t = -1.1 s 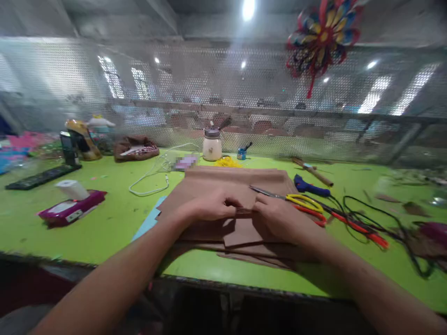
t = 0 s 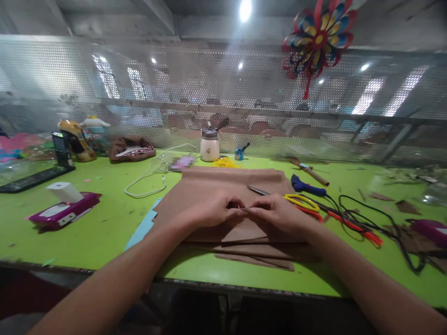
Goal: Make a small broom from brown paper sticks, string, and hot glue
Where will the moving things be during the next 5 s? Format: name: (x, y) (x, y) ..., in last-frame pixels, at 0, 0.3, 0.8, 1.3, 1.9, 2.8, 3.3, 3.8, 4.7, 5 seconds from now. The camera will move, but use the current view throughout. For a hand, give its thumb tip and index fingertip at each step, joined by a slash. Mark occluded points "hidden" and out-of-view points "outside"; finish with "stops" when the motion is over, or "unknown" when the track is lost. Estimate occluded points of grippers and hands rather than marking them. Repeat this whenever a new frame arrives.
small brown paper piece: (244, 224) (245, 224) (248, 224) (247, 227) (243, 224) (242, 224) (254, 226) (246, 217) (240, 216) (239, 216)
left hand: (244, 212)/(248, 213) (244, 215)/(241, 217) (244, 212)/(236, 224) (246, 214)/(246, 220) (246, 210)/(240, 217) (234, 209)/(228, 218) (243, 211)/(239, 219) (237, 194)/(239, 199) (237, 212)/(235, 214) (241, 213)/(241, 214)
right hand: (252, 210)/(248, 216) (253, 212)/(263, 224) (257, 210)/(261, 220) (252, 214)/(252, 223) (248, 213)/(247, 222) (251, 209)/(260, 219) (255, 228)/(241, 210) (253, 207)/(238, 203) (249, 213)/(247, 216) (244, 215)/(242, 215)

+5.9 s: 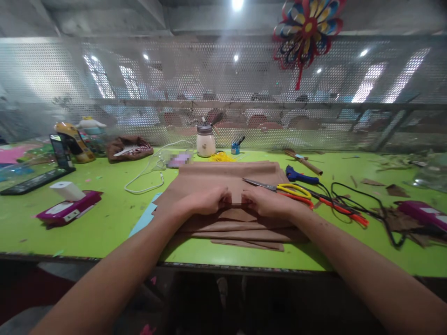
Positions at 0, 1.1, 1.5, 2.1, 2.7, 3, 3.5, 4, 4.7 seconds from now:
small brown paper piece: (236, 209) (239, 207) (235, 214) (242, 200) (240, 197) (241, 199) (237, 202) (241, 201) (237, 194)
left hand: (222, 207)/(229, 209) (233, 202)/(231, 203) unknown
right hand: (253, 206)/(248, 208) (244, 197)/(240, 200) (241, 202)/(233, 201) (243, 187)/(243, 193) (243, 184)/(253, 192) (245, 182)/(253, 189) (244, 189)/(247, 196) (250, 181)/(256, 194) (245, 195)/(238, 192)

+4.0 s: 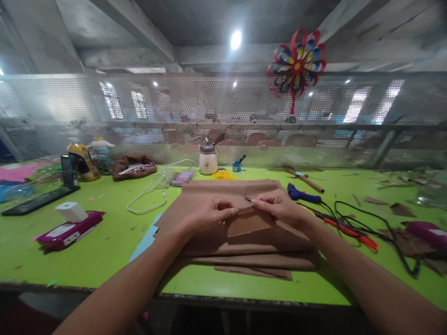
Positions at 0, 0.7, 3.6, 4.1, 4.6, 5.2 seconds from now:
small brown paper piece: (247, 222) (243, 215) (247, 206) (247, 207) (245, 209) (238, 212)
left hand: (239, 211)/(233, 222) (242, 223)/(247, 227) unknown
right hand: (256, 201)/(262, 214) (251, 217)/(245, 213) (253, 206)/(249, 206) (254, 206)/(251, 207) (251, 207)/(246, 208) (242, 215)/(238, 219)

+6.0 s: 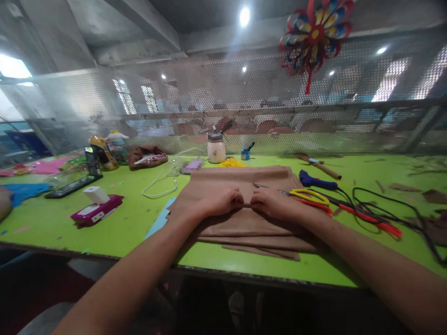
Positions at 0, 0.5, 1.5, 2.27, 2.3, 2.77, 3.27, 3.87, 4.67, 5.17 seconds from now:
small brown paper piece: (247, 207) (248, 207) (249, 207) (249, 208) (249, 208) (249, 198) (246, 196) (250, 197) (250, 199) (249, 201)
left hand: (242, 205)/(243, 207) (241, 206)/(242, 208) (240, 204)/(240, 209) (238, 206)/(240, 210) (238, 206)/(240, 210) (244, 194)/(242, 202) (243, 196)/(237, 207) (248, 199)/(249, 201) (248, 201)/(245, 205) (251, 203)/(252, 199)
right hand: (254, 205)/(252, 209) (262, 209)/(262, 213) (260, 207)/(259, 210) (260, 210)/(260, 213) (260, 210)/(259, 213) (262, 199)/(259, 202) (259, 197)/(256, 201) (257, 195)/(249, 196) (259, 199)/(252, 200) (256, 197)/(253, 202)

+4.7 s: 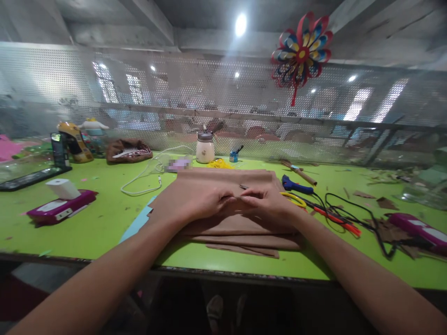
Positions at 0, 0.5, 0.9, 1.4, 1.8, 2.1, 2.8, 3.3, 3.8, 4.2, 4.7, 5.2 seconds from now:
small brown paper piece: (237, 200) (236, 203) (239, 202) (237, 197) (241, 194) (240, 195) (243, 191) (240, 204) (233, 201) (233, 206) (234, 209) (235, 210)
left hand: (235, 203)/(232, 206) (238, 204)/(239, 200) (235, 194)/(227, 204) (230, 192)/(218, 202) (235, 193)/(233, 202) (233, 200)/(239, 199) (235, 195)/(242, 196) (241, 206)/(245, 216) (241, 202)/(249, 198) (227, 205)/(227, 207) (235, 209)/(232, 210) (230, 210)/(228, 212)
right hand: (246, 201)/(238, 202) (243, 199)/(239, 203) (246, 197)/(250, 206) (247, 194)/(252, 204) (249, 189)/(246, 190) (246, 193)/(244, 195) (254, 182)/(248, 189) (247, 198)/(244, 200) (236, 203)/(231, 204) (240, 206)/(238, 208) (237, 210)/(237, 212) (243, 210)/(241, 214)

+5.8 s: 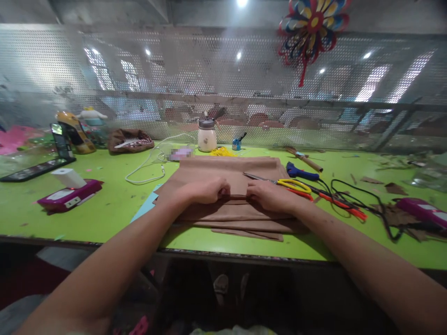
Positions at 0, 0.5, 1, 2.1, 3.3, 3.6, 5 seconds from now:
small brown paper piece: (238, 197) (239, 197) (238, 189) (241, 192) (241, 191) (247, 180) (239, 188)
right hand: (252, 197)/(250, 201) (251, 198)/(251, 200) (249, 189)/(248, 192) (247, 189)/(254, 200) (248, 190)/(257, 199) (259, 171)/(257, 174) (244, 190)/(240, 194)

